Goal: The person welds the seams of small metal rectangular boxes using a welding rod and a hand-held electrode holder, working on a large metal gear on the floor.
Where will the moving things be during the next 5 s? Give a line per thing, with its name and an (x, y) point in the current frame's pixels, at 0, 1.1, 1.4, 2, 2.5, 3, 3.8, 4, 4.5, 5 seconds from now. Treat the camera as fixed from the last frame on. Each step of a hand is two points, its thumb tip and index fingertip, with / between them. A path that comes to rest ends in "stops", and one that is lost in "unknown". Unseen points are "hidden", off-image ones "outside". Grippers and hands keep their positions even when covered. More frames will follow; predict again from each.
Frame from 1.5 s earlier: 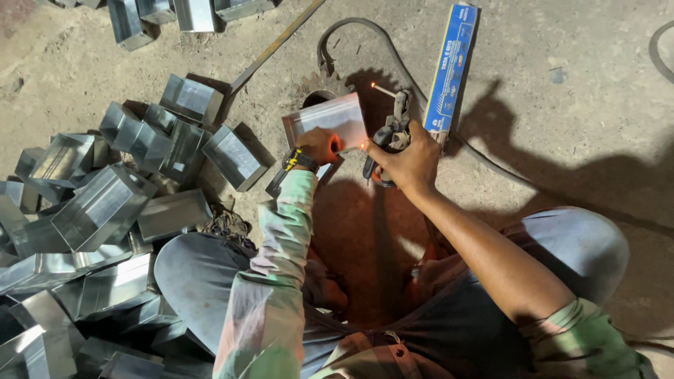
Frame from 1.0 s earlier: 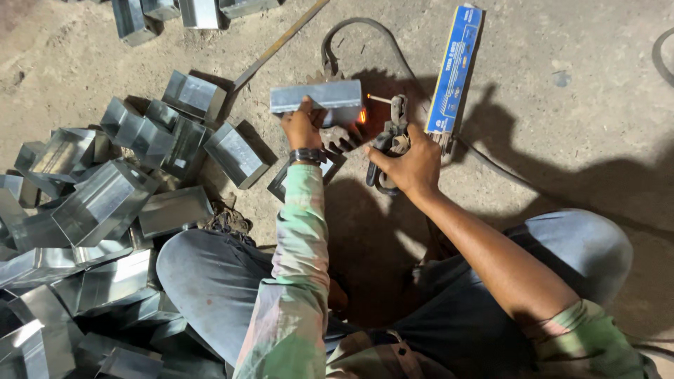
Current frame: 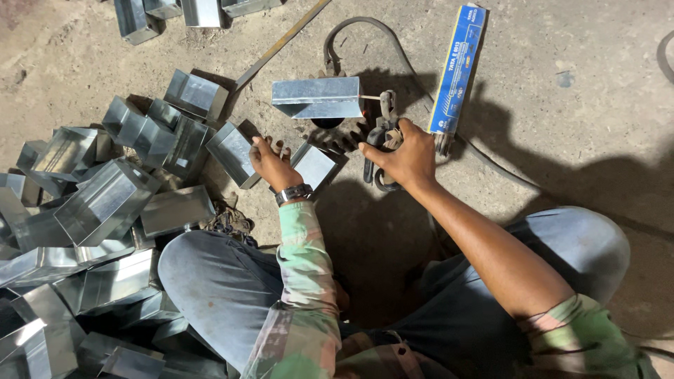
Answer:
electrode holder with welding rod: (383, 135) (380, 131) (389, 123) (409, 116) (389, 131) (379, 133) (381, 132) (394, 129) (377, 128) (386, 127)
small rectangular metal box: (317, 98) (317, 98) (317, 98) (309, 86) (322, 106) stops
left hand: (254, 138)/(262, 141) (262, 137)/(264, 136) (273, 133)/(274, 132) (298, 82)/(291, 76) (329, 96)/(328, 95) (264, 117)/(262, 112) (266, 117)/(263, 111) (318, 126)/(318, 109) (329, 137)/(326, 120) (335, 136)/(327, 117)
right hand: (363, 146)/(394, 141) (361, 147)/(380, 126) (369, 128)/(388, 116) (390, 134)/(416, 103) (372, 154)/(399, 129) (364, 158)/(390, 130) (368, 158)/(396, 127) (393, 132)/(389, 130) (375, 156)/(396, 111) (371, 156)/(409, 118)

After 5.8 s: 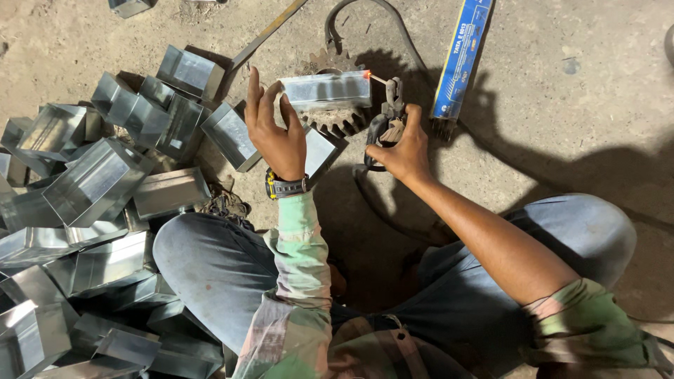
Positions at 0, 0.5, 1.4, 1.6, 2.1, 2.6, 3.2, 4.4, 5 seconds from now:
electrode holder with welding rod: (386, 120) (391, 117) (402, 107) (417, 107) (423, 107) (404, 106) (393, 112) (380, 110) (385, 108)
small rectangular metal box: (325, 91) (325, 91) (317, 99) (322, 104) (273, 31) outside outside hidden hidden
small rectangular metal box: (309, 155) (309, 155) (309, 155) (309, 155) (309, 155) (305, 173) (284, 106) (313, 71) (313, 71)
left hand: (283, 98)/(278, 83) (279, 93)/(276, 80) (312, 100)/(302, 85) (325, 111)/(319, 80) outside (294, 145)/(282, 142) (278, 111)/(267, 107) (256, 137)/(244, 136) (258, 132)/(251, 134)
right hand: (372, 145)/(400, 110) (372, 144)/(402, 113) (384, 128)/(417, 103) (392, 115)/(440, 101) (400, 111)/(427, 110) (388, 118)/(406, 112) (374, 122)/(395, 109) (363, 129)/(387, 105) (366, 124)/(385, 102)

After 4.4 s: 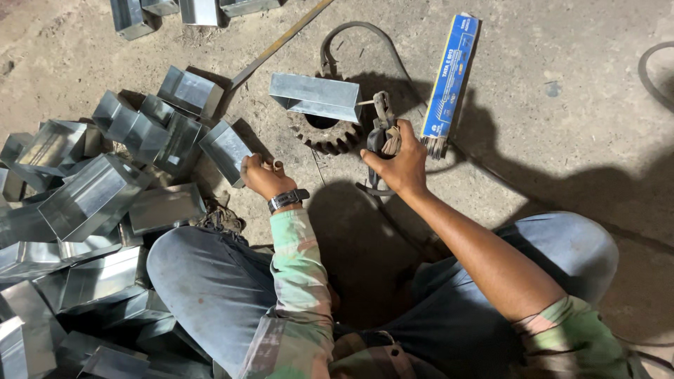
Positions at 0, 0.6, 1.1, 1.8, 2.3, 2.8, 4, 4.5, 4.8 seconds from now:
electrode holder with welding rod: (381, 134) (387, 132) (383, 132) (401, 129) (391, 138) (390, 138) (387, 135) (400, 127) (392, 128)
small rectangular metal box: (315, 98) (315, 98) (315, 98) (322, 87) (333, 108) (334, 113) (334, 113) (337, 104) (326, 119)
left hand: (257, 158)/(246, 156) (259, 153)/(252, 154) (259, 153)/(254, 154) (308, 70)/(298, 65) (340, 97)/(337, 96) (272, 109)/(277, 109) (274, 101)/(277, 101) (334, 133)/(328, 114) (346, 134)/(341, 132)
right hand: (365, 152)/(388, 128) (368, 148)/(386, 127) (366, 150)/(383, 126) (374, 142)/(411, 125) (369, 154)/(404, 133) (366, 155)/(402, 129) (364, 152)/(400, 132) (375, 142)/(408, 123) (369, 144)/(400, 123)

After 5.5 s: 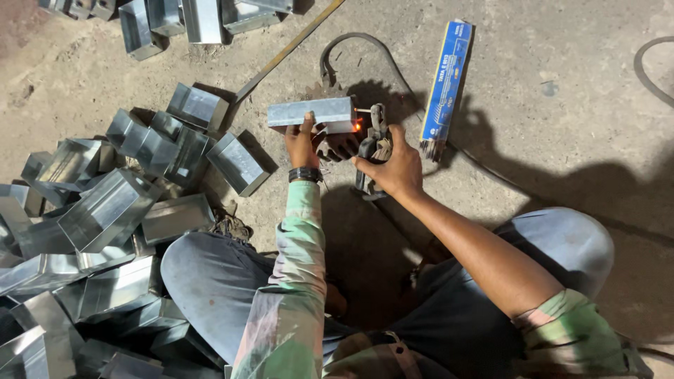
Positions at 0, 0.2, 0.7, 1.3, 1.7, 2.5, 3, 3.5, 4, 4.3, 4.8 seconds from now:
electrode holder with welding rod: (374, 143) (374, 144) (373, 140) (369, 138) (377, 135) (372, 139) (370, 141) (371, 144) (371, 141) (373, 139) (393, 121)
left hand: (308, 115)/(307, 117) (295, 119)/(293, 123) (260, 143)/(253, 143) (274, 137)/(266, 138) (292, 105)/(286, 102) (315, 111)/(311, 105) (258, 129)/(255, 130) (250, 132)/(246, 129) (253, 131)/(249, 132) (263, 126)/(258, 124) (308, 137)/(308, 118)
right hand: (355, 160)/(388, 128) (356, 161)/(387, 129) (351, 158)/(376, 132) (351, 160)/(377, 134) (355, 149)/(382, 125) (352, 157)/(386, 128) (351, 159)/(381, 128) (356, 156)/(377, 130) (350, 158)/(377, 133) (351, 154)/(376, 130) (366, 135)/(399, 116)

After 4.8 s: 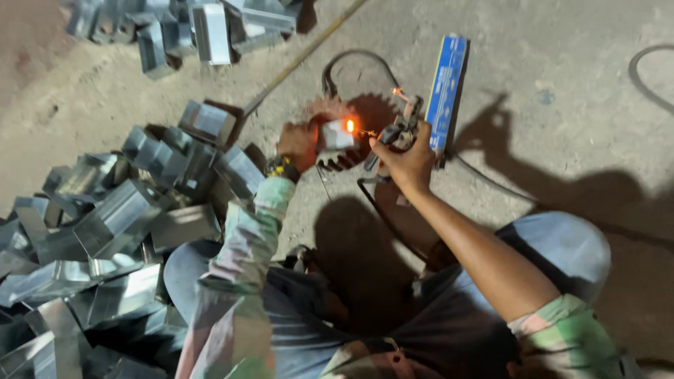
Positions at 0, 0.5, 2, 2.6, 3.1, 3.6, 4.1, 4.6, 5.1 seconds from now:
electrode holder with welding rod: (399, 130) (401, 144) (371, 141) (374, 137) (377, 137) (373, 139) (380, 128) stops
small rectangular metal box: (241, 173) hidden (312, 106) (317, 94) (317, 94) (317, 94) (320, 102) (322, 113) (321, 112)
left hand: (314, 145)/(315, 127) outside (337, 108)/(337, 103) (264, 155)/(265, 152) (265, 148)/(261, 147) (269, 146)/(268, 142) (301, 99)/(289, 97) (334, 100)/(334, 99) (254, 127)/(249, 123)
right hand: (373, 142)/(406, 124) (375, 149)/(415, 128) (353, 157)/(383, 129) (355, 153)/(387, 123) (356, 152)/(381, 126) (356, 150)/(376, 129) (358, 144)/(387, 122) (362, 146)/(393, 126) (357, 150)/(391, 121)

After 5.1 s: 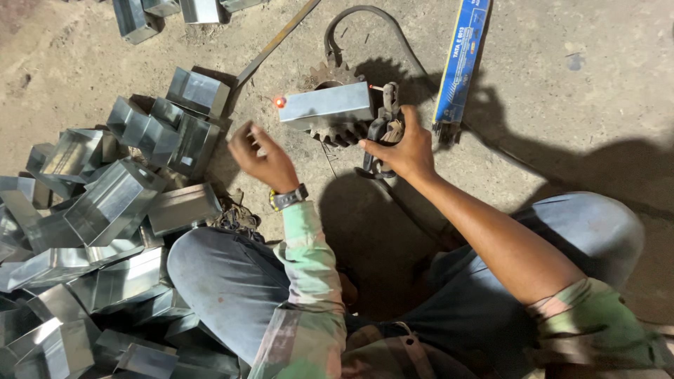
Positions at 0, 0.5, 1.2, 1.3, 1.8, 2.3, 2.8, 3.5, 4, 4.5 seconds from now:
electrode holder with welding rod: (384, 123) (380, 123) (380, 123) (379, 124) (379, 124) (389, 117) (379, 121) (375, 127) (373, 127) (367, 130)
small rectangular metal box: (325, 105) (325, 105) (325, 105) (325, 105) (325, 105) (323, 105) (319, 123) (314, 93) (305, 94) (305, 94)
left hand: (252, 123)/(247, 119) (245, 128)/(245, 125) (247, 131)/(247, 127) (247, 131)/(248, 128) (250, 128)/(247, 126) (332, 119)/(315, 74) (339, 129)/(333, 122) (306, 89)/(309, 93) (258, 128)/(253, 130) (251, 134)/(250, 134)
right hand: (362, 143)/(397, 109) (361, 143)/(394, 110) (363, 143)/(394, 108) (361, 144)/(396, 109) (357, 142)/(386, 115) (367, 131)/(395, 109) (359, 139)/(392, 107) (357, 147)/(383, 119) (355, 147)/(377, 118) (350, 149)/(375, 117)

